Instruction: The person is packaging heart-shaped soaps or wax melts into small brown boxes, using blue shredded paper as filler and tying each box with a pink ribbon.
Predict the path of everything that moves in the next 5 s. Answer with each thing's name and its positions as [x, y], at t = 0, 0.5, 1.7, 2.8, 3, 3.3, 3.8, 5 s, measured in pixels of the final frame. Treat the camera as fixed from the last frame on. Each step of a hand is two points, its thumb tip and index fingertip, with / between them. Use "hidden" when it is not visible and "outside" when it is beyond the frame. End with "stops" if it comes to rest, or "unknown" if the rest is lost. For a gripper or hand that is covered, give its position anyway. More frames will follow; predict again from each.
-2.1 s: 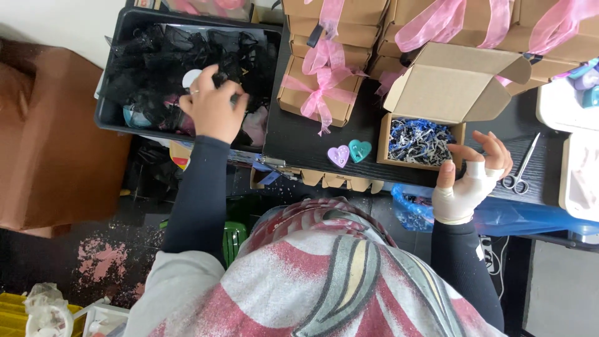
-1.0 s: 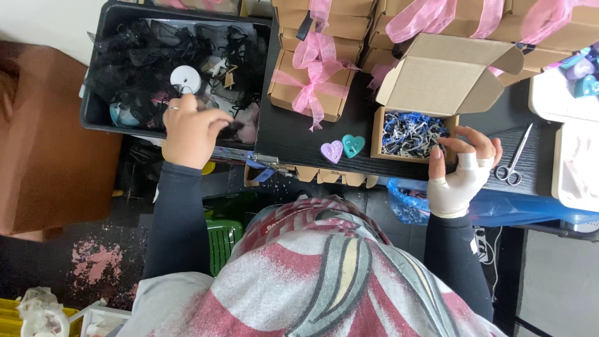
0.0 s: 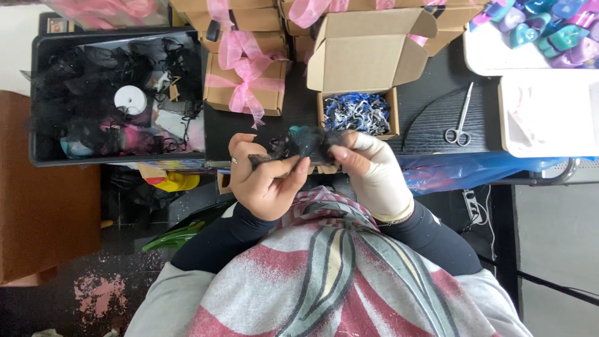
teal heart-shaped soap: [298, 135] [298, 135] [298, 135] [298, 135] [298, 135] [298, 135] [286, 130] [336, 162]
black organza drawstring pouch: [311, 144] [341, 196] [335, 198] [311, 184] [304, 184] [274, 181] [273, 170] [334, 165]
left hand: [304, 157]/[289, 164] [279, 135]/[285, 127] [332, 180]/[319, 174] [329, 216]/[334, 164] [324, 206]/[322, 180] [294, 188]/[279, 169] [287, 174]/[271, 155] [352, 183]/[339, 155]
right hand: [337, 153]/[340, 150] [366, 195]/[379, 184] [343, 184]/[341, 179] [314, 192]/[318, 184] [328, 190]/[315, 157] [298, 157]/[283, 117] [287, 149]/[286, 116] [339, 187]/[333, 150]

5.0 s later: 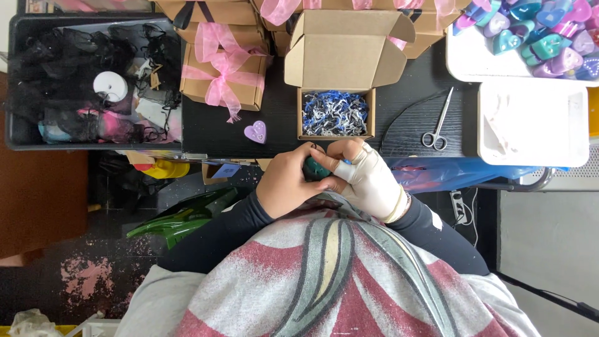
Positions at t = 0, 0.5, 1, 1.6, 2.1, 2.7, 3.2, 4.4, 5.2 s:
teal heart-shaped soap: [315, 168] [318, 164] [334, 170] [336, 171] [333, 173] [337, 153] hidden [328, 156] [323, 112]
black organza drawstring pouch: [315, 168] [318, 167] [333, 172] [334, 171] [334, 166] [339, 152] [324, 167] [329, 154] [323, 112]
left hand: [334, 187]/[321, 157] [339, 188]/[330, 153] [323, 157]/[334, 165] [334, 160]/[330, 151] [323, 141]/[330, 142] [283, 137]/[298, 145] [300, 142]/[312, 152] [334, 169]/[333, 162] [312, 164]/[300, 139]
right hand: [320, 191]/[313, 154] [326, 169]/[337, 162] [354, 146]/[359, 143] [345, 150]/[337, 150] [357, 146]/[346, 143] [409, 140]/[389, 153] [328, 170]/[362, 142] [333, 174]/[335, 156] [318, 119]/[317, 94]

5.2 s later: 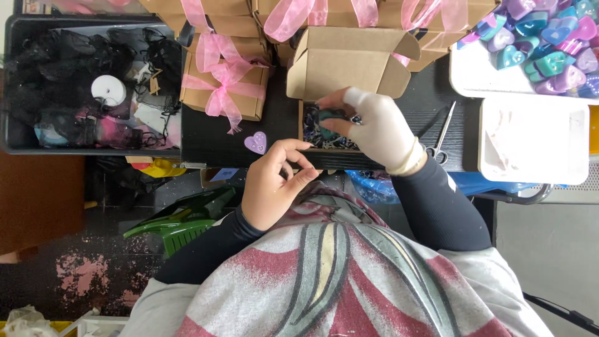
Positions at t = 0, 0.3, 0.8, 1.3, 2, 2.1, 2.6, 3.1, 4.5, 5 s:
teal heart-shaped soap: [330, 120] [320, 131] [321, 124] [326, 118] [324, 125] stops
purple heart-shaped soap: [256, 142] [256, 142] [256, 142] [256, 142] [256, 142] [256, 142] [288, 154] [366, 173] [396, 170] [378, 187]
black organza drawstring pouch: [329, 120] [319, 129] [321, 120] [328, 118] [325, 124] stops
black organza drawstring pouch: hidden hidden hidden hidden hidden hidden hidden [297, 162] [327, 161] [322, 161]
left hand: [318, 171]/[306, 147] [306, 156]/[301, 144] [320, 138]/[318, 118] [330, 132]/[322, 112] [305, 141]/[288, 118] [287, 151]/[265, 129] [292, 167]/[277, 140] [331, 184]/[302, 113] [320, 176]/[314, 120] [317, 168]/[310, 135]
right hand: [325, 127]/[324, 102] [317, 134]/[318, 106] [324, 117]/[326, 97] [357, 131]/[359, 115] [364, 133]/[367, 127] [362, 135]/[364, 132] [359, 152]/[366, 147] [360, 197]/[350, 148] [389, 192]/[385, 137] [364, 213]/[364, 157]

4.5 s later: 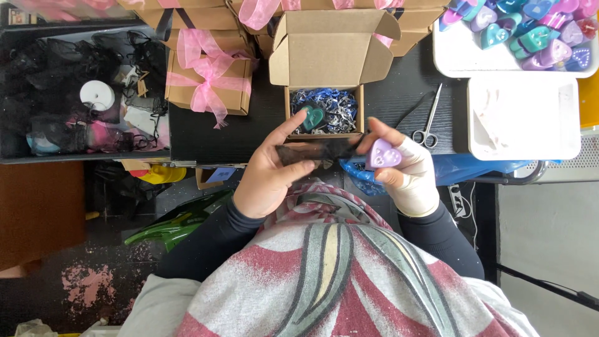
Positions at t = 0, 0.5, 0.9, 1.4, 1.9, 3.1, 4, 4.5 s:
purple heart-shaped soap: [384, 155] [369, 172] [350, 164] [352, 184] [366, 176] [349, 161] [331, 163] [323, 178]
black organza drawstring pouch: [316, 152] [311, 152] [303, 156] [310, 197] [318, 202] [323, 202] [325, 197] [319, 193]
left hand: [310, 168]/[301, 112] [307, 159]/[299, 127] [304, 158]/[296, 132] [312, 161]/[324, 168] [314, 164]/[311, 171] [324, 167]/[318, 177] [327, 172]/[322, 169] [324, 167]/[315, 165]
right hand: [378, 178]/[373, 124] [355, 201]/[351, 144] [337, 192]/[337, 137] [351, 214]/[332, 162] [373, 197]/[343, 155] [350, 175]/[335, 134] [339, 172]/[325, 148] [332, 169]/[326, 160]

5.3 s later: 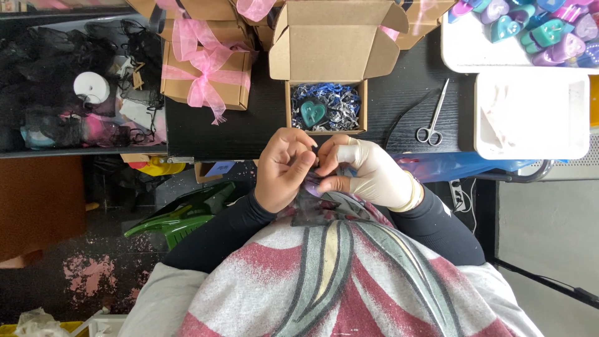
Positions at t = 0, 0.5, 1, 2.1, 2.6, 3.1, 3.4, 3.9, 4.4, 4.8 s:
purple heart-shaped soap: [314, 185] [318, 171] [319, 180] [314, 166] [320, 176] [326, 189] [332, 180] [323, 186] [309, 203] [307, 204]
black organza drawstring pouch: [321, 198] [319, 185] [321, 189] [311, 174] [319, 178] [326, 185] [332, 168] [324, 181] [324, 192] [324, 192]
left hand: [313, 156]/[311, 146] [302, 140]/[316, 138] [311, 146]/[321, 129] [295, 136]/[313, 134] [319, 153]/[320, 141] [331, 162]/[333, 143] [319, 157]/[299, 111] [302, 158]/[341, 147] [316, 174]/[331, 208] [318, 177]/[334, 203]
right hand: [321, 193]/[323, 176] [325, 152]/[328, 146] [343, 163]/[343, 148] [313, 184]/[333, 156] [340, 172]/[312, 163] [327, 171]/[319, 170] [332, 166]/[330, 156] [344, 176]/[335, 160] [398, 136]/[384, 153] [346, 176]/[347, 172]

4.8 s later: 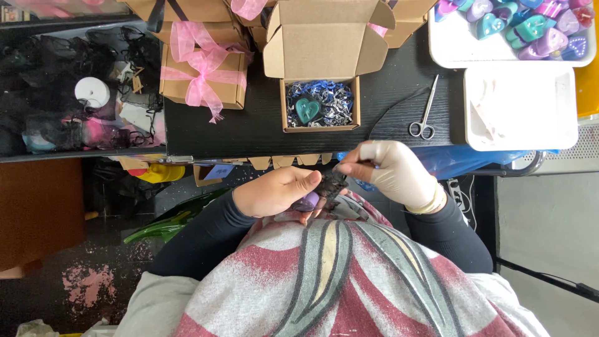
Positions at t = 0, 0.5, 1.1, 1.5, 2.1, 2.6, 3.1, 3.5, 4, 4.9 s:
purple heart-shaped soap: [305, 201] [313, 200] [319, 179] [312, 168] [318, 164] [342, 145] [336, 110] [328, 126] [333, 121] [329, 116]
black organza drawstring pouch: [322, 190] [330, 190] [336, 176] [330, 166] [318, 156] [336, 141] [334, 108] [327, 123] [332, 120] [329, 114]
open cardboard box with blue shredded paper: [320, 104] [320, 104] [320, 104] [320, 104] [320, 104] [320, 104] [320, 110] [320, 120] stops
left hand: [315, 174]/[332, 201] [324, 178]/[344, 201] [340, 204]/[336, 183] [332, 175]/[324, 175] [308, 147]/[319, 152] [308, 144]/[301, 122] [304, 137]/[301, 133] [297, 149]/[299, 144] [303, 141]/[301, 134] [308, 135]/[307, 113]
right hand: [343, 173]/[344, 170] [412, 130]/[402, 142] [437, 135]/[432, 158] [413, 128]/[411, 141] [326, 179]/[326, 138] [343, 153]/[345, 116] [332, 111]/[335, 90] [323, 131]/[332, 108] [330, 128]/[336, 108] [334, 140]/[331, 126]

